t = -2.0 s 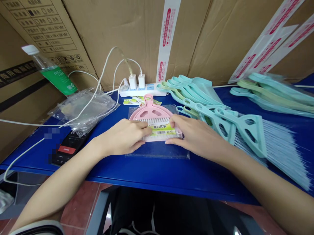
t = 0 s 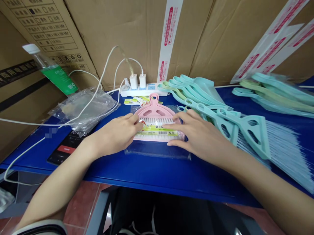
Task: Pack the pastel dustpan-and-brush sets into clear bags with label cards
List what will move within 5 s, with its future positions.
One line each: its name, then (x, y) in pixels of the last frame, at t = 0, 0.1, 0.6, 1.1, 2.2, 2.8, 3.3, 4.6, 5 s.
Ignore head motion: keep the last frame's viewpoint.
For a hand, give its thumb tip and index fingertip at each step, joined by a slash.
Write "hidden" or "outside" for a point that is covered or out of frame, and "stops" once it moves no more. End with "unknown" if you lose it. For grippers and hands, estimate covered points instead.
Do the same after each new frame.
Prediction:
left hand: (132, 133)/(139, 132) (133, 134)/(139, 134) (135, 133)/(137, 137) (136, 135)/(135, 141) (135, 138)/(132, 145) (134, 138)/(132, 146) (137, 138)/(133, 146) (136, 145)/(140, 150) (137, 143)/(136, 150)
right hand: (168, 140)/(160, 128) (167, 140)/(159, 132) (169, 133)/(165, 140) (166, 136)/(165, 144) (167, 138)/(167, 144) (168, 137)/(165, 141) (167, 137)/(165, 142) (170, 139)/(150, 143) (168, 139)/(149, 143)

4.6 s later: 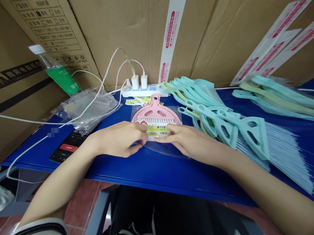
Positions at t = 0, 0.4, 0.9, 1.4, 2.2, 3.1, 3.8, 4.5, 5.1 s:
pink dustpan-and-brush set in clear labeled bag: (156, 124) (156, 124) (157, 124) (157, 124) (158, 128) stops
left hand: (138, 144)/(141, 149) (139, 142)/(138, 149) (145, 142)/(144, 148) (146, 142)/(144, 148) (142, 148)/(143, 154) (142, 153)/(145, 158) (146, 156)/(149, 158) (149, 152)/(150, 159) (149, 149)/(150, 156)
right hand: (170, 138)/(151, 143) (169, 139)/(151, 143) (170, 140)/(152, 143) (172, 139)/(153, 144) (172, 148)/(149, 150) (163, 152)/(154, 158) (163, 151)/(153, 157) (164, 150)/(159, 156) (160, 152)/(157, 159)

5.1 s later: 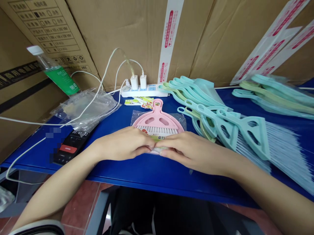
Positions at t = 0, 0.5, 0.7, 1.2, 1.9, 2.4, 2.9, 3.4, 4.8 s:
left hand: (148, 150)/(149, 157) (148, 150)/(148, 157) (147, 150)/(147, 157) (147, 151)/(146, 157) (147, 149)/(146, 156) (145, 150)/(145, 156) (143, 147)/(142, 153) (141, 154)/(141, 155) (144, 148)/(142, 154)

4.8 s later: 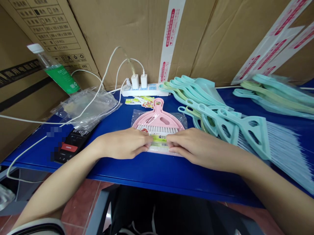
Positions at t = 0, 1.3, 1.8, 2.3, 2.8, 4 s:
left hand: (145, 147)/(143, 153) (144, 147)/(145, 150) (146, 147)/(145, 152) (147, 143)/(145, 150) (147, 144)/(145, 148) (138, 135)/(139, 137)
right hand: (168, 146)/(178, 153) (168, 146)/(176, 154) (168, 145)/(176, 154) (169, 144)/(178, 153) (170, 142)/(176, 147) (175, 141)/(176, 145)

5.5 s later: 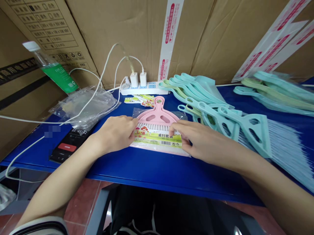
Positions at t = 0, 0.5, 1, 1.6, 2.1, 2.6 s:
left hand: (130, 132)/(132, 132) (128, 132)/(129, 133) (129, 131)/(129, 134) (131, 129)/(129, 133) (134, 128)/(133, 130) (136, 139)/(150, 141)
right hand: (185, 140)/(172, 140) (186, 141)/(176, 140) (186, 140)/(178, 140) (182, 135)/(174, 138) (160, 142)/(150, 140) (160, 142)/(149, 141)

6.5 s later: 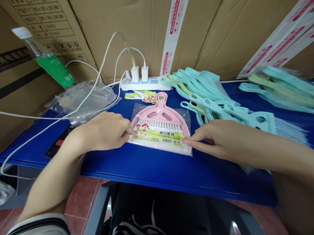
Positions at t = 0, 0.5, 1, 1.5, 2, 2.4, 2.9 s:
left hand: (121, 132)/(129, 136) (126, 133)/(129, 138) (131, 130)/(132, 137) (137, 130)/(145, 135) (140, 137)/(156, 140) stops

